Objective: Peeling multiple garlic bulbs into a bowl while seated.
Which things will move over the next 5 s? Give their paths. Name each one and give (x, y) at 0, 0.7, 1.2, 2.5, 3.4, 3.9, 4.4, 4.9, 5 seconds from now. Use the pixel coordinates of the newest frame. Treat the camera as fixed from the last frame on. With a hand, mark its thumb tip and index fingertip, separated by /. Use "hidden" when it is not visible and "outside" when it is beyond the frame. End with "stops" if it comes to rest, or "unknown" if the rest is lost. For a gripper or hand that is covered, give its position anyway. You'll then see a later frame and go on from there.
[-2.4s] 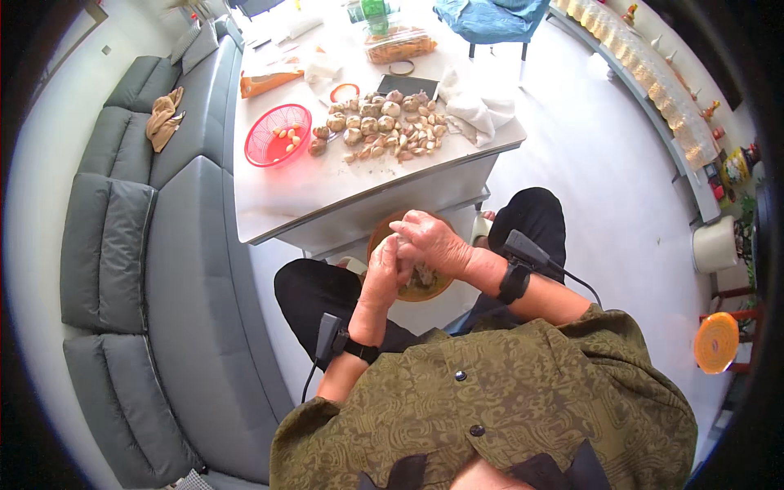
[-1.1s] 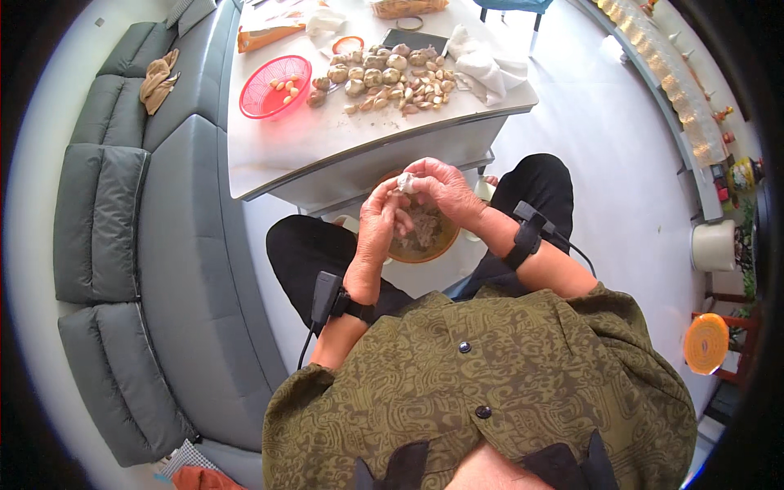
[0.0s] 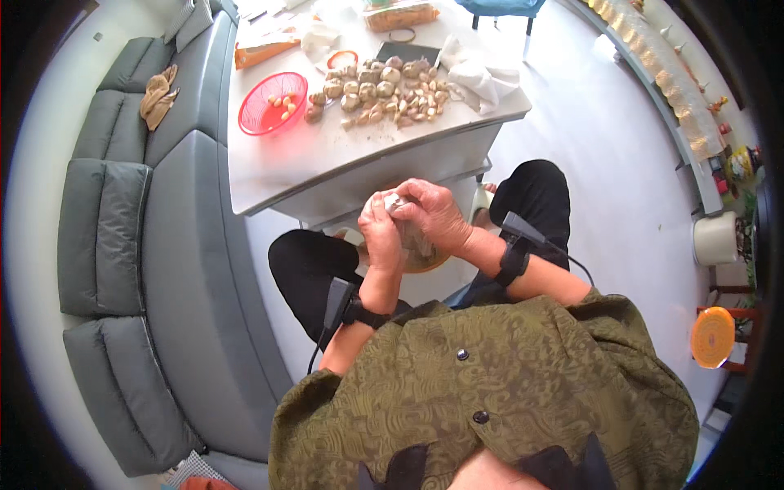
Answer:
garlic bulb: (393, 202) (403, 196) (407, 211) (397, 214) (406, 221) (401, 222) (410, 225) (407, 207) (415, 204)
left hand: (378, 193)/(397, 189) (399, 194)/(405, 190) (405, 207)/(413, 210) (382, 202)/(397, 208) (410, 216)/(412, 214) (398, 214)/(412, 216) (403, 217)/(418, 234) (406, 208)/(411, 197) (399, 210)/(411, 196)
right hand: (399, 205)/(405, 199) (413, 197)/(409, 187) (410, 214)/(415, 204) (415, 200)/(413, 200) (408, 235)/(410, 222) (404, 239)/(403, 231) (406, 234)/(413, 231) (417, 191)/(414, 202) (421, 191)/(415, 206)

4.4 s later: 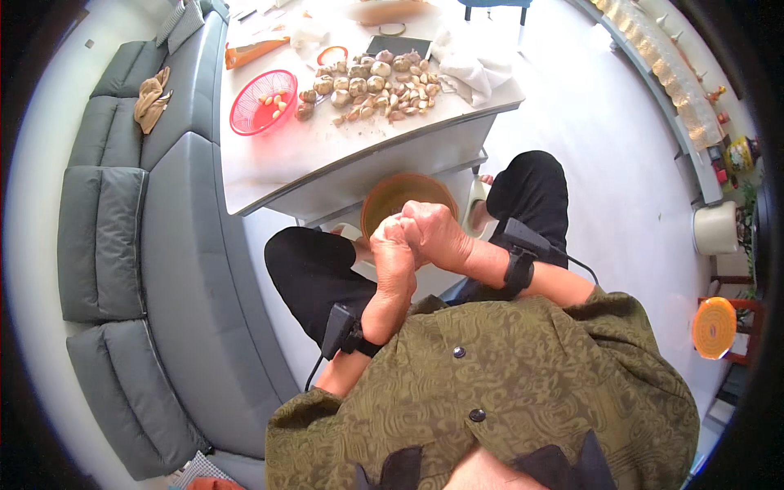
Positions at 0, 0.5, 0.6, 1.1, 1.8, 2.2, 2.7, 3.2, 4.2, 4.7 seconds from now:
garlic bulb: (403, 222) (399, 204) (408, 201) (394, 209) (396, 208) (406, 195) (404, 200) (405, 201) (410, 208) (405, 201)
left hand: (396, 214)/(412, 230) (399, 205)/(403, 193) (392, 207)/(404, 192) (403, 207)/(407, 195) (399, 205)/(399, 207) (399, 199)/(400, 199) (400, 199)/(402, 198) (402, 201)/(404, 202) (413, 214)/(406, 209) (405, 202)/(408, 202)
right hand: (400, 231)/(406, 228) (409, 187)/(406, 198) (413, 187)/(407, 202) (405, 197)/(407, 201) (404, 204)/(400, 206) (409, 188)/(408, 192) (406, 197)/(409, 199) (410, 197)/(413, 193) (421, 203)/(414, 201) (421, 196)/(412, 198)

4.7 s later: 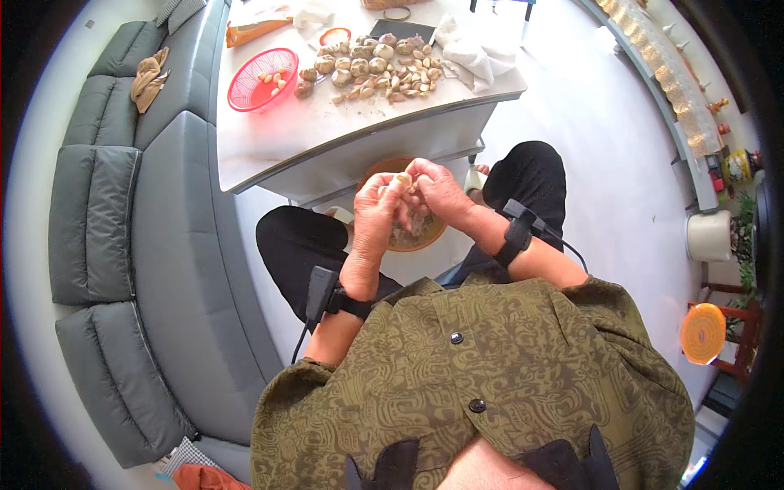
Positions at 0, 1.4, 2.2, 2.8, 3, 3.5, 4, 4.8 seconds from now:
left hand: (403, 181)/(406, 182) (392, 181)/(395, 179) (391, 179)/(388, 180) (397, 181)/(397, 185) (397, 181)/(397, 186) (408, 190)/(400, 200) (384, 177)/(382, 158) (406, 191)/(404, 188)
right hand: (419, 177)/(410, 179) (401, 193)/(404, 192) (399, 188)/(396, 195) (398, 184)/(391, 184) (399, 183)/(397, 184) (409, 166)/(403, 192) (408, 162)/(419, 180) (400, 187)/(404, 190)

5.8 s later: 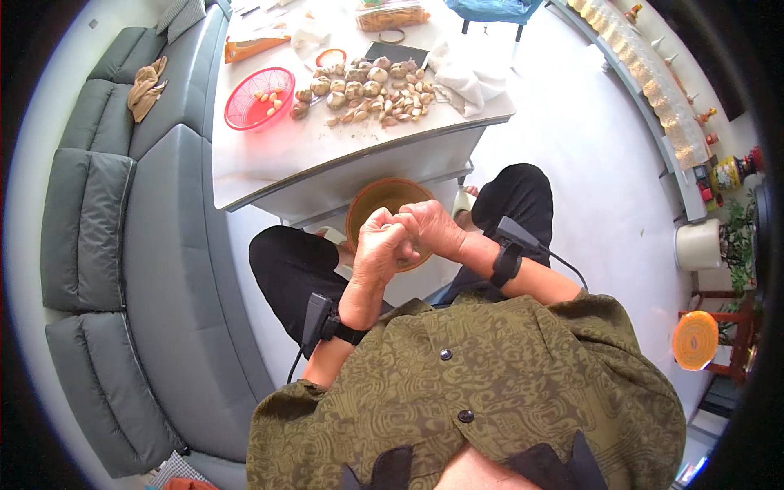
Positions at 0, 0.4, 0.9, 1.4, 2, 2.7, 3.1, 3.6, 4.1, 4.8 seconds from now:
garlic bulb: (398, 219) (397, 219) (397, 206) (401, 211) (386, 212) (388, 213) (393, 211) (396, 217) (401, 217) (376, 228)
left hand: (405, 226)/(398, 227) (401, 218)/(391, 226) (400, 208)/(392, 213) (387, 203)/(386, 203) (370, 200)/(368, 199) (380, 205)/(381, 208) (390, 212)/(385, 214) (393, 216)/(389, 220) (396, 216)/(392, 221) (381, 216)/(386, 215)
right hand: (401, 229)/(392, 222) (394, 219)/(402, 223) (398, 196)/(398, 214) (404, 191)/(402, 205) (402, 205)/(401, 208) (393, 210)/(395, 212) (396, 208)/(401, 209) (402, 208)/(399, 213) (405, 206)/(401, 214) (431, 117)/(424, 117)

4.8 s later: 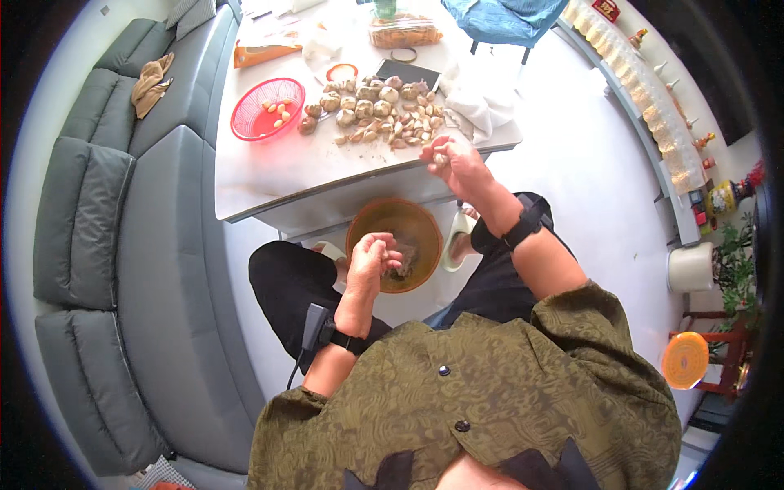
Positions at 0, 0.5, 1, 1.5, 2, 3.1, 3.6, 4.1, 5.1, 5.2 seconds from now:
garlic bulb: (380, 249) (395, 253) (385, 225) (393, 227) (399, 233) (402, 245) (392, 236) (393, 244) (393, 228) (390, 231)
separated garlic cloves: (440, 159) (426, 108) hidden hidden hidden hidden hidden hidden hidden hidden
left hand: (385, 238)/(390, 236) (397, 243)/(405, 239) (389, 227)/(388, 212) (398, 231)/(396, 224) (399, 233)/(400, 237) (396, 240)/(400, 247) (380, 227)/(388, 234) (389, 240)/(392, 247) (383, 232)/(388, 231) (384, 234)/(387, 232)
right hand: (442, 142)/(435, 141) (434, 87)/(422, 86) (412, 220)/(403, 223) (400, 230)/(405, 226) (401, 232)/(413, 233) (402, 260)/(402, 257) (396, 247)/(397, 243) (399, 258)/(402, 252) (395, 231)/(403, 231) (394, 234)/(401, 233)

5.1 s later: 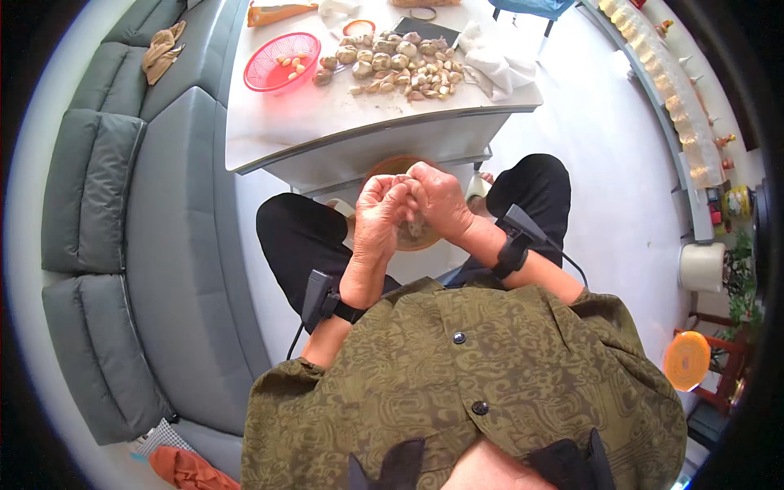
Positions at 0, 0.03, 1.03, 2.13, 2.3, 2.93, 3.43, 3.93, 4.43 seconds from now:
garlic bulb: (407, 179) (404, 182) (411, 190) (403, 192) (402, 192) (414, 186) (418, 192) (414, 199) (405, 182)
left hand: (397, 182)/(401, 181) (397, 183)/(401, 182) (407, 190)/(409, 186) (394, 178)/(401, 178) (397, 179)/(401, 180) (409, 187)/(407, 191) (413, 190)/(417, 197) (414, 199)/(411, 202) (407, 181)/(410, 185)
right hand: (409, 182)/(417, 182) (408, 184)/(415, 184) (420, 189)/(415, 196) (411, 184)/(414, 183) (407, 188)/(411, 187) (413, 192)/(414, 185) (414, 196)/(424, 198) (414, 209)/(418, 199) (406, 193)/(413, 187)

